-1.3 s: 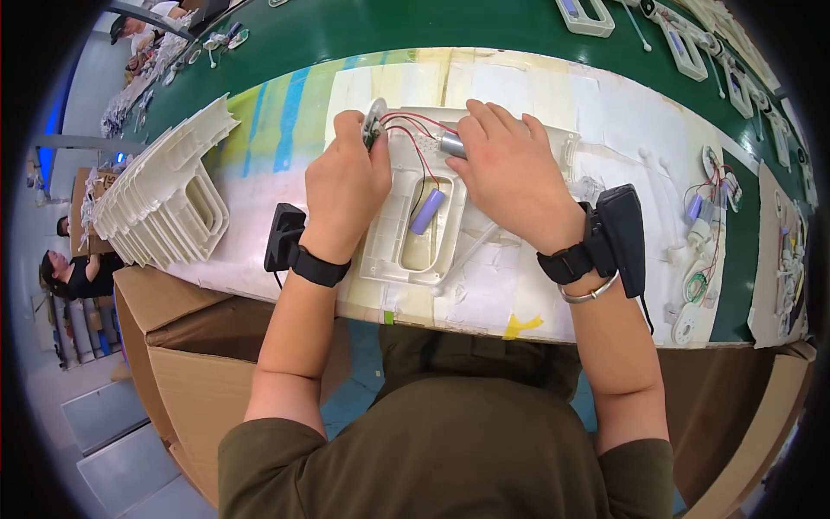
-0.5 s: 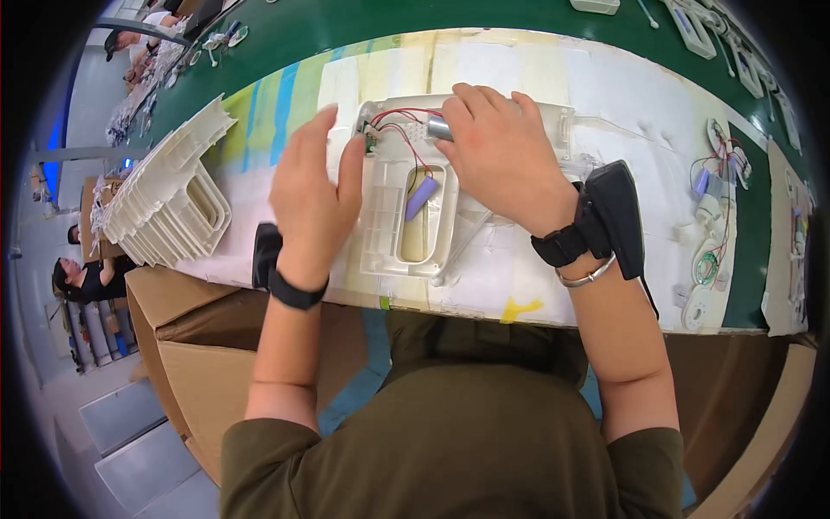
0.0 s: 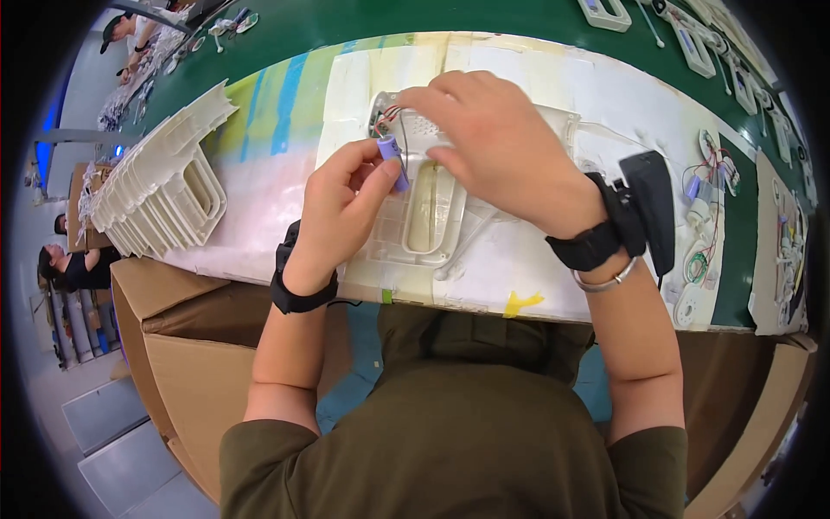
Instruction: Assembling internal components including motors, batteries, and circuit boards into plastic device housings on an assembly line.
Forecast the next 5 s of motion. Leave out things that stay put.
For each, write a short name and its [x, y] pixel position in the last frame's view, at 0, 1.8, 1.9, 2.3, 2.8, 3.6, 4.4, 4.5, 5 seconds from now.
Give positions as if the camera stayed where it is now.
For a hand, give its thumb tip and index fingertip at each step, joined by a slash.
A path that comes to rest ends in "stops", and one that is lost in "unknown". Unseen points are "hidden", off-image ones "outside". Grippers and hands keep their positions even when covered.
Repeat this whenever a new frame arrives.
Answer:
white plastic gun housing: [428, 175] [428, 175] [428, 175] [428, 175] [428, 175] [464, 173] [462, 214] stops
wired motor, battery and board assembly: [392, 136] [451, 119] [454, 120] [558, 145] [574, 134] [476, 139] [542, 136] [544, 135] [544, 148]
left hand: [396, 174]/[392, 159] [549, 169]/[547, 152] [550, 172]/[544, 159] [551, 151]/[555, 142] [543, 159]/[540, 135] [457, 185]/[453, 109] [516, 155]/[511, 152] [520, 152]/[513, 149] [520, 147]/[514, 144]
right hand: [436, 145]/[417, 113] [559, 225]/[589, 184] [552, 231]/[578, 190] [605, 170]/[606, 161] [571, 144]/[590, 125] [571, 140]/[597, 154] [581, 146]/[567, 119] [582, 147]/[566, 123] [574, 163]/[557, 143]

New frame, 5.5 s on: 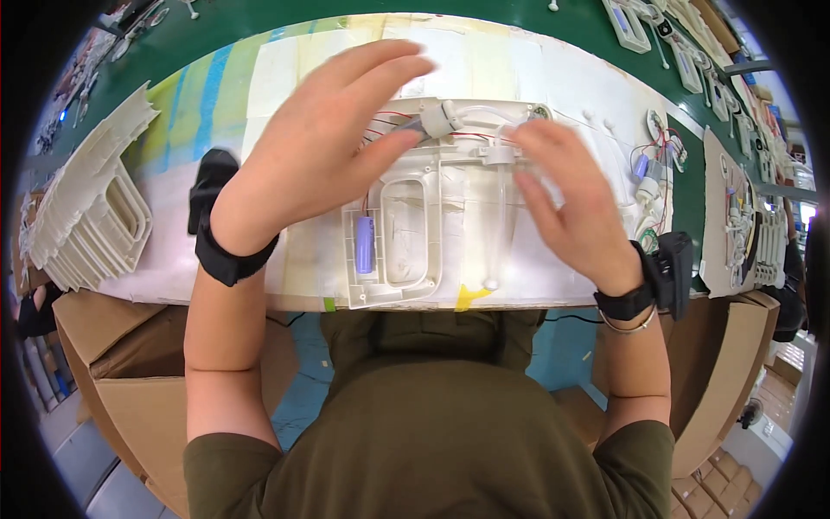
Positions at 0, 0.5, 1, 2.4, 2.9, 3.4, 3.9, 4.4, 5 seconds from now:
white plastic gun housing: [412, 171] [412, 171] [408, 200] [329, 199] [315, 148] outside outside stops
wired motor, battery and board assembly: [425, 125] [421, 122] [443, 131] [329, 189] [326, 124] outside outside stops
white plastic gun housing: hidden hidden hidden hidden hidden [70, 152] [92, 182] [341, 135] [332, 142]
wired motor, battery and board assembly: hidden hidden hidden outside outside [766, 129] [603, 262] [591, 249] [574, 195]
left hand: [406, 132]/[433, 89] [379, 153]/[376, 139] [425, 149]/[435, 90] [323, 269]/[256, 213] [310, 236]/[252, 173] outside [126, 128]/[119, 114] [402, 88]/[413, 23] outside
right hand: [516, 171]/[513, 135] [456, 139]/[452, 106] [474, 171]/[485, 162] outside unknown

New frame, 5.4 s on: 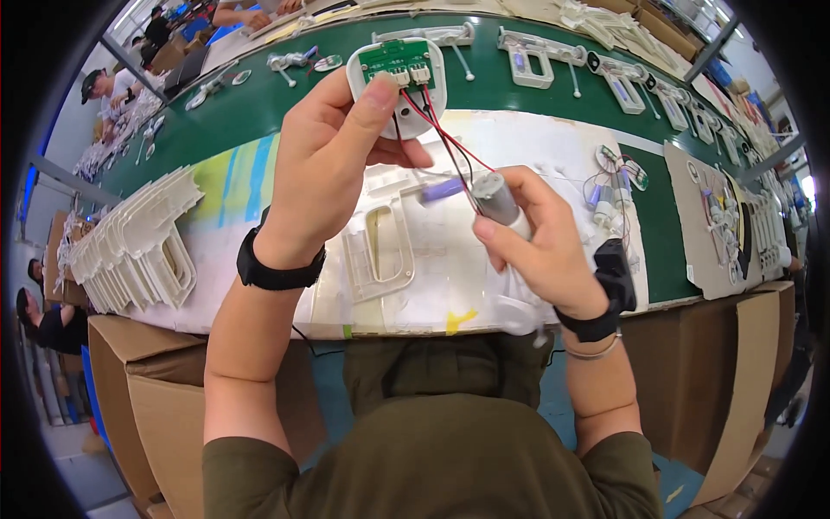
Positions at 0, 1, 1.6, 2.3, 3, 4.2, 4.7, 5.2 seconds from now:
white plastic gun housing: [383, 214] [383, 214] [383, 214] [383, 214] [383, 214] [378, 232] [377, 233] [390, 214]
wired motor, battery and board assembly: [495, 201] [406, 182] [400, 186] [399, 185] [405, 181] [346, 197] [348, 193] [409, 195]
left hand: [383, 81]/[415, 77] [334, 195]/[330, 162] [340, 195]/[327, 164] [329, 212]/[322, 183] [377, 244]/[370, 248] [345, 261]/[342, 232] [352, 253]/[356, 231] [323, 236]/[323, 206]
right hand: [476, 231]/[478, 198] [407, 197]/[418, 182] [402, 203]/[413, 189] [399, 198]/[412, 184] [402, 196]/[415, 181] [370, 202]/[366, 201] [376, 207]/[374, 208] [506, 234]/[510, 184]

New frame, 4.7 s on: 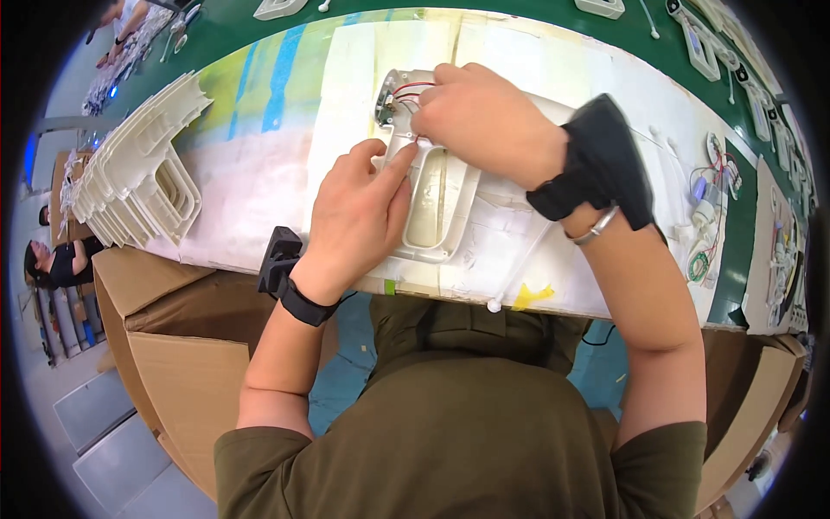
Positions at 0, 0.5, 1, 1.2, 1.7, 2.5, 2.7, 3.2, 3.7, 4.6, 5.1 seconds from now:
white plastic gun housing: [438, 162] [468, 147] [468, 147] [468, 147] [468, 147] [476, 153] [474, 151] [467, 152] [475, 148] [475, 171] [469, 162]
wired motor, battery and board assembly: [405, 104] [499, 127] [571, 202] [569, 182] [591, 136] [485, 123] [481, 121] [481, 122] [491, 117] [480, 155] [468, 138]
left hand: [403, 185]/[411, 156] [366, 169]/[370, 124] [584, 160]/[580, 143] [588, 141]/[579, 136] [561, 154]/[567, 133] [470, 170]/[473, 99] [468, 171]/[470, 101] [467, 170]/[470, 100] [476, 164]/[476, 96] [466, 200]/[463, 126] [454, 193]/[454, 120]
right hand: [441, 127]/[437, 128] [600, 202]/[619, 144] [555, 219]/[590, 183] [579, 217]/[613, 170] [584, 143]/[598, 136] [581, 136]/[604, 141] [574, 130]/[599, 133] [568, 158]/[559, 132] [565, 169]/[551, 137] outside unknown

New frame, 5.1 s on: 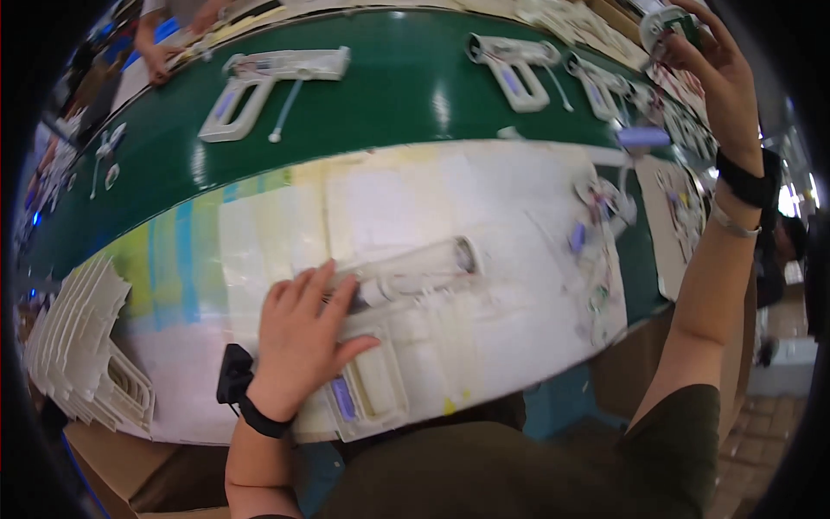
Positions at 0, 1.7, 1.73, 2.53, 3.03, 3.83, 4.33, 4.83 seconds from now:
white plastic gun housing: [376, 318] [378, 328] [376, 327] [283, 237] [201, 97] stops
wired motor, battery and board assembly: [368, 293] [385, 268] [383, 266] [299, 200] [207, 88] stops
wired motor, battery and board assembly: [645, 123] [592, 236] stops
white plastic gun housing: hidden hidden hidden [99, 321] [99, 321] [183, 270] [349, 314] [337, 305]
left hand: [372, 344]/[352, 282] [374, 297]/[366, 248] [373, 296]/[366, 247] [257, 321]/[207, 227] [195, 134]/[170, 120] [184, 293]/[167, 229] [134, 157]/[124, 172] [108, 144]/[103, 147]
right hand: [677, 40]/[666, 4] [412, 301]/[414, 292] [410, 300]/[413, 292] [429, 306]/[421, 303] [418, 311]/[409, 302] [423, 299]/[420, 290] [403, 305]/[397, 267] [394, 304]/[389, 268]

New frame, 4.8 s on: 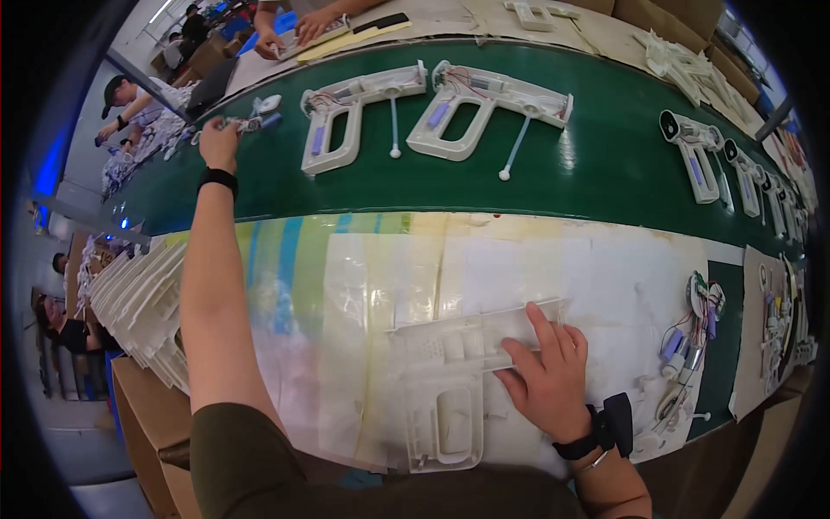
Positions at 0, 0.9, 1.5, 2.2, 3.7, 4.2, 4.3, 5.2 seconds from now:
white plastic gun housing: [454, 363] [436, 404] [436, 404] [436, 404] [423, 396] [425, 379] [427, 382] [439, 412]
wired motor, battery and board assembly: [249, 125] outside [526, 419] [461, 345] [380, 360] [386, 345] [388, 346] [468, 395]
right hand: [503, 374]/[510, 346] [553, 502]/[570, 443] [517, 413]/[522, 383] [458, 347]/[477, 332] [396, 355]/[402, 345] [425, 351]/[417, 349] [428, 355]/[420, 353] [554, 408]/[576, 362]

